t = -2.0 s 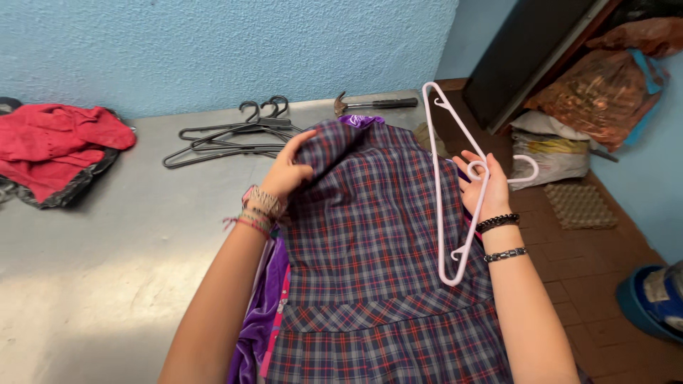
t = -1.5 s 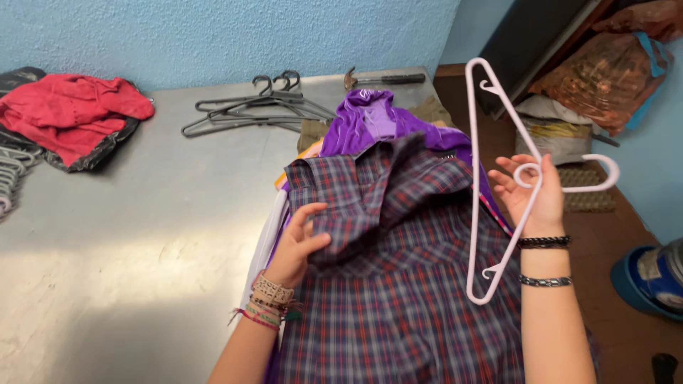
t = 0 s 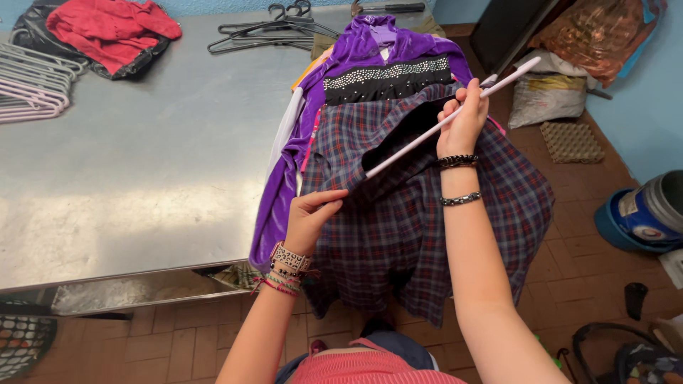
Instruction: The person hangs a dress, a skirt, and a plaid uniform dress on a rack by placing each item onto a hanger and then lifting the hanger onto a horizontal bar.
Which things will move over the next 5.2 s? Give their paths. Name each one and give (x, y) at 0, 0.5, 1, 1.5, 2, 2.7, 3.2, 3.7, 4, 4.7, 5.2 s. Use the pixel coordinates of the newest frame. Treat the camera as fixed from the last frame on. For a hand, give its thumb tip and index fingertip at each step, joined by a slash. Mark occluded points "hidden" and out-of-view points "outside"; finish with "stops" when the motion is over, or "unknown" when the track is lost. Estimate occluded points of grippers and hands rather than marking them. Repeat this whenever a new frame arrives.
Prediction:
pale pink plastic hanger: (454, 115) (430, 100) (371, 114) (261, 173) (85, 357) outside outside outside outside outside hidden
plaid uniform dress: (416, 208) (425, 196) (435, 195) (403, 195) (317, 311) outside outside outside outside outside outside
left hand: (344, 203)/(344, 191) (358, 178)/(345, 147) (296, 197)/(275, 186) (236, 267)/(225, 263) outside outside outside outside outside outside unknown
right hand: (475, 79)/(472, 93) (401, 104)/(419, 94) (356, 106)/(356, 105) (242, 184)/(239, 173) (46, 376)/(49, 356) outside outside outside outside outside outside

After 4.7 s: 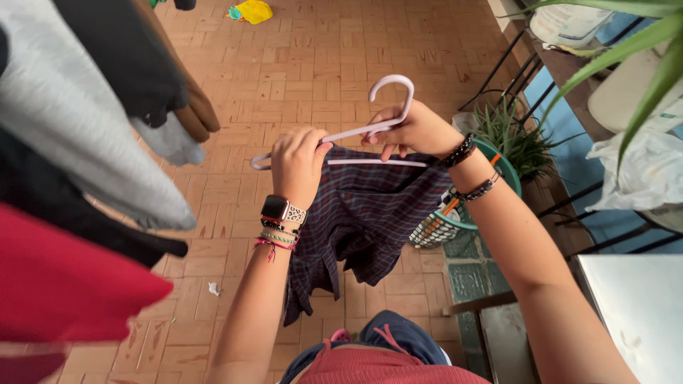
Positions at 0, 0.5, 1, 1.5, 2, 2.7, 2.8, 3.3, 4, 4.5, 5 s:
pale pink plastic hanger: (368, 133) (341, 44) outside outside outside outside outside outside outside outside outside
plaid uniform dress: (357, 213) (342, 111) (335, 45) (305, 2) outside outside outside (54, 32) outside outside outside
left hand: (331, 143)/(325, 134) (305, 48)/(298, 50) (303, 12)/(294, 10) (270, 14)/(258, 6) (232, 21)/(223, 23) (166, 52)/(161, 62) (157, 59)/(155, 74) (93, 108)/(89, 120) outside outside outside
right hand: (370, 142)/(364, 135) (390, 44)/(388, 43) outside outside outside outside outside outside outside outside outside

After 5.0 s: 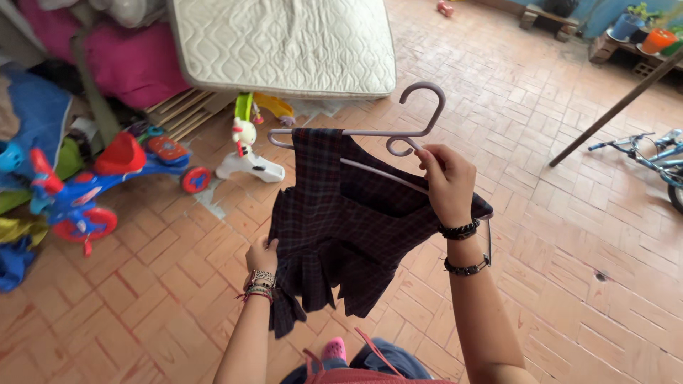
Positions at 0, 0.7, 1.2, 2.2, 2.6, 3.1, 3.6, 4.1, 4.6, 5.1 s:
pale pink plastic hanger: (398, 148) (382, 26) outside outside outside outside outside outside outside outside
plaid uniform dress: (341, 229) (379, 101) (389, 43) outside outside outside outside outside outside outside
left hand: (277, 238)/(272, 237) (376, 32)/(377, 33) outside outside outside outside outside outside outside outside
right hand: (420, 149)/(417, 151) (394, 20)/(395, 23) outside outside outside outside outside outside outside outside

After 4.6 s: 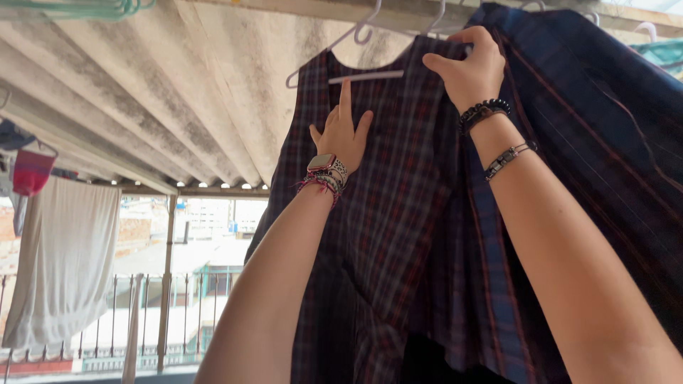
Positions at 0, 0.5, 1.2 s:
pale pink plastic hanger: (363, 41) (376, 74) hidden
plaid uniform dress: (368, 235) (371, 301) (371, 301)
left hand: (370, 111)/(345, 79) (393, 200)/(370, 163) outside
right hand: (425, 54)/(452, 41) (420, 205)/(449, 183) outside

